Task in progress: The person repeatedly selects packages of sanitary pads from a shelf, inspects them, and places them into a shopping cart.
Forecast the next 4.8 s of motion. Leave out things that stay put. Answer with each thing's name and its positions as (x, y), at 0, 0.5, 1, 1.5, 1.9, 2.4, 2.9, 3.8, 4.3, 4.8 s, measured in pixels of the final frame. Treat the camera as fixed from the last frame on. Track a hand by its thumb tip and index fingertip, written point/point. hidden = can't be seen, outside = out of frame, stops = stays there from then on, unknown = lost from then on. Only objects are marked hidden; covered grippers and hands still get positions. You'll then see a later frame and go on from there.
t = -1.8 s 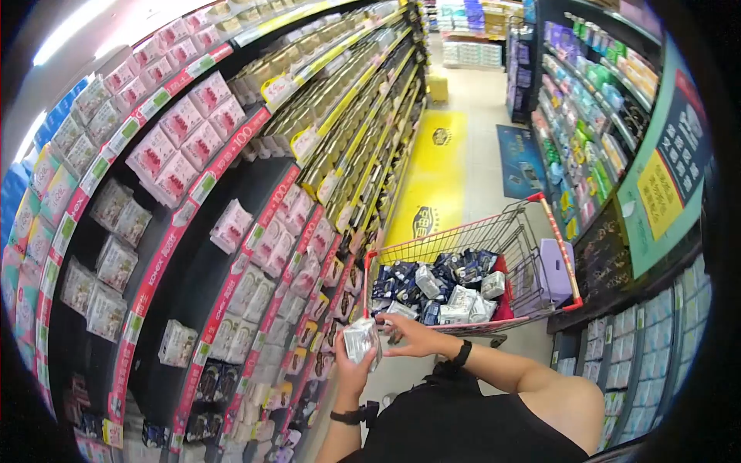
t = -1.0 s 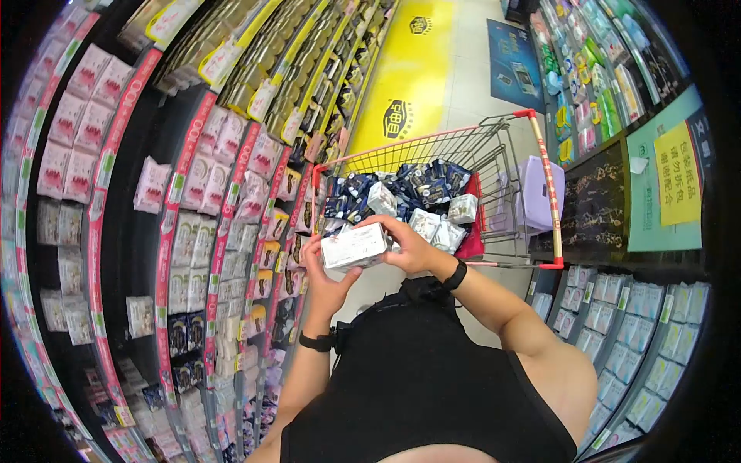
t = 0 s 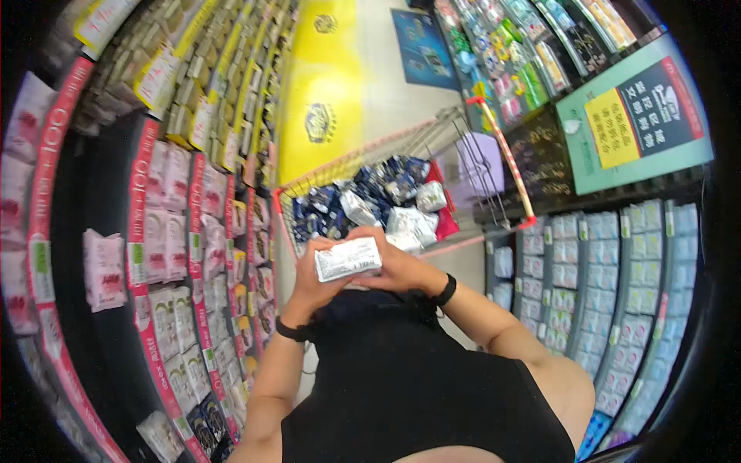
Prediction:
white sanitary pad pack: (347, 259) (342, 276) (336, 252) (307, 238) (330, 232) (368, 220) (389, 220) (426, 198) stops
left hand: (358, 273)/(333, 247) (324, 280)/(316, 251) (301, 263)/(287, 239) (276, 262)/(263, 245) (289, 267)/(287, 248) (374, 231)/(356, 210) (391, 212)/(396, 213) (405, 253)/(410, 255) (292, 390)/(302, 379) (288, 442)/(294, 435)
right hand: (356, 284)/(354, 237) (340, 290)/(324, 259) (334, 272)/(321, 232) (313, 262)/(304, 229) (349, 235)/(347, 213) (406, 226)/(405, 224) (435, 203)/(433, 191) (425, 242)/(408, 240) (312, 362)/(294, 359) unknown

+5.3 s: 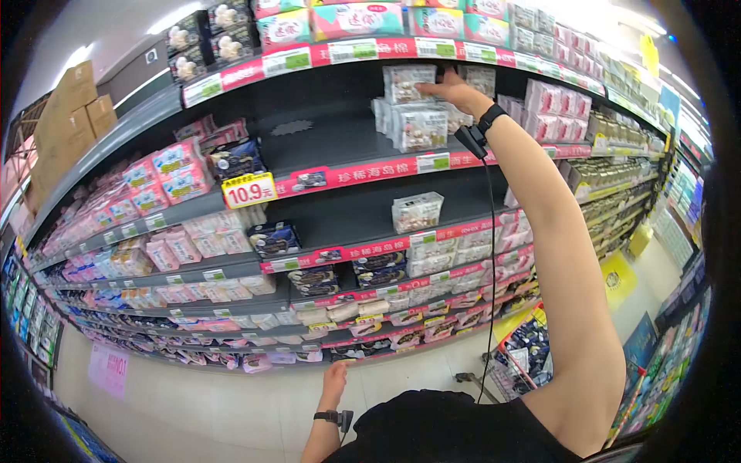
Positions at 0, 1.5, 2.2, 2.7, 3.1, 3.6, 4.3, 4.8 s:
white sanitary pad pack: (410, 84) (447, 393) (463, 375) (467, 364) (511, 368) (544, 375) (555, 383) (566, 376)
left hand: (342, 363)/(350, 365) (443, 401)/(462, 375) (470, 380)/(474, 357) (481, 371)/(478, 350) (527, 373)/(532, 349) (566, 374)/(573, 350) (581, 358)/(580, 361) (585, 344)/(589, 345)
right hand: (417, 87)/(438, 66) (455, 380)/(443, 383) (488, 359)/(469, 380) (500, 366)/(493, 349) (546, 372)/(540, 354) (575, 380)/(575, 369) (581, 392)/(586, 381) (586, 377)/(592, 367)

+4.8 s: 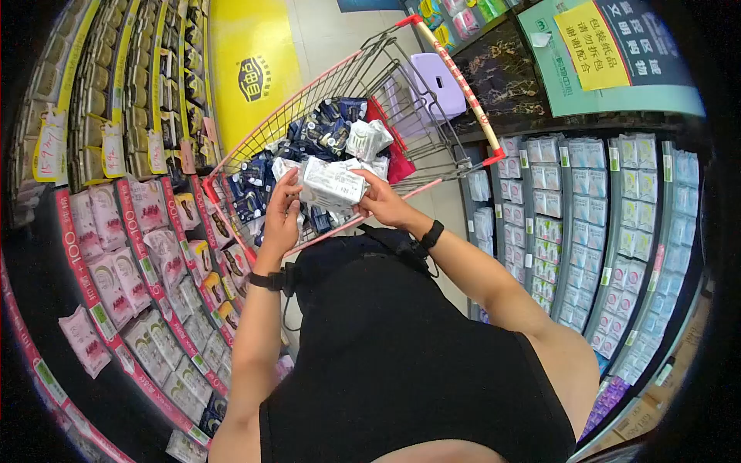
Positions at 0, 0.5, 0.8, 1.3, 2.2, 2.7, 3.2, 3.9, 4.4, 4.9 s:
white sanitary pad pack: (332, 185) (321, 184) (321, 155) (292, 125) stops
white sanitary pad pack: hidden hidden hidden hidden hidden hidden hidden (178, 416) (291, 344) (255, 354)
left hand: (297, 198)/(302, 189) (284, 200)/(276, 179) (265, 190)/(261, 176) (268, 209)/(267, 199) (336, 300)/(326, 291) (278, 389)/(272, 385) (268, 400)/(267, 396) (262, 370)/(252, 364) (306, 358)/(269, 366) (285, 365)/(233, 355)
right hand: (357, 200)/(344, 173) (332, 174)/(330, 156) (361, 161)/(354, 158) (330, 179)/(330, 181) (292, 243)/(298, 243) outside unknown

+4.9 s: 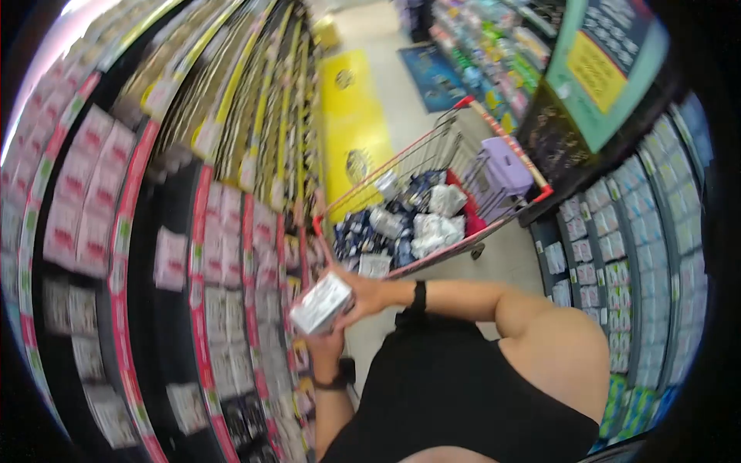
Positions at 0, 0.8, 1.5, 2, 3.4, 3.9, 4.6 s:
white sanitary pad pack: (322, 304) (320, 306) (335, 320) (333, 309) (324, 305) (323, 307) (332, 309)
left hand: (345, 315)/(303, 296) (349, 320)/(298, 305) (344, 332)/(311, 314) (323, 326)/(306, 310) (307, 327)/(293, 313) (304, 329)/(289, 319) (329, 330)/(304, 317)
right hand: (341, 330)/(321, 281) (329, 315)/(313, 285) (340, 304)/(329, 300) (342, 296)/(335, 283) (330, 297)/(322, 279) (329, 283)/(322, 275) (336, 295)/(321, 276)

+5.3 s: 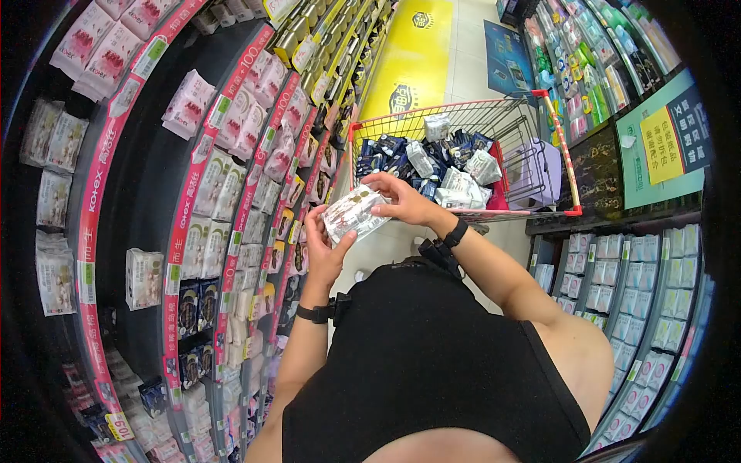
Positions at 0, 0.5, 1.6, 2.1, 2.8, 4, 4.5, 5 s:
white sanitary pad pack: (355, 215) (350, 210) (346, 207) (349, 199) (360, 196) (423, 170) (456, 161) (481, 158)
left hand: (355, 232)/(326, 205) (357, 237)/(332, 205) (367, 229)/(354, 205) (353, 223)/(341, 200) (360, 218)/(337, 185) (418, 188)/(407, 164) (442, 162)/(426, 150) (479, 173)/(472, 145)
right hand: (373, 213)/(362, 183) (372, 224)/(357, 190) (393, 195)/(359, 131) (378, 188)/(364, 150) (384, 183)/(378, 165) (449, 168)/(422, 159) (480, 177)/(467, 139) (493, 176)/(495, 148)

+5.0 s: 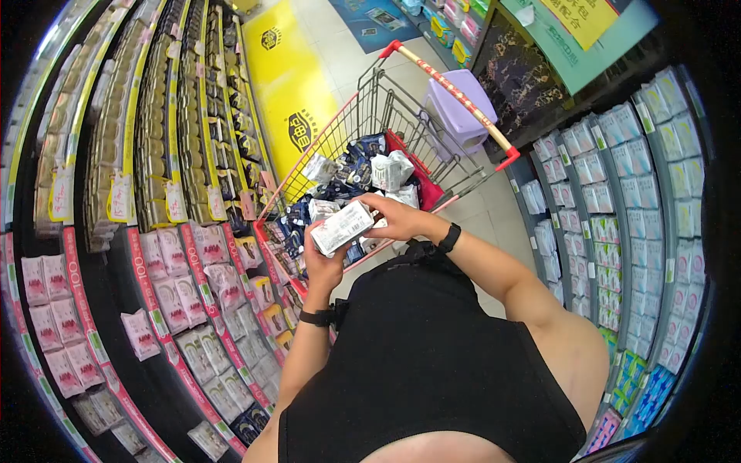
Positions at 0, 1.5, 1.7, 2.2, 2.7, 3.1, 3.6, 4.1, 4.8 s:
white sanitary pad pack: (127, 437) (127, 437) (127, 437) (127, 437) (124, 437) (124, 424) (133, 407) (323, 356) (307, 341)
left hand: (351, 243)/(326, 222) (257, 402)/(270, 387) (259, 419)/(269, 405) (282, 450)/(286, 441) (278, 441)/(282, 435) (278, 432)/(285, 426) (270, 408)/(275, 405) (321, 380)/(301, 355) (293, 363)/(288, 342)
right hand: (365, 238)/(352, 202) (180, 387)/(165, 376) (163, 444)/(150, 444) (143, 459)/outside (142, 460)/outside (122, 436)/(119, 434) (151, 432)/(149, 431) (338, 366)/(341, 366) (303, 362)/(301, 339)

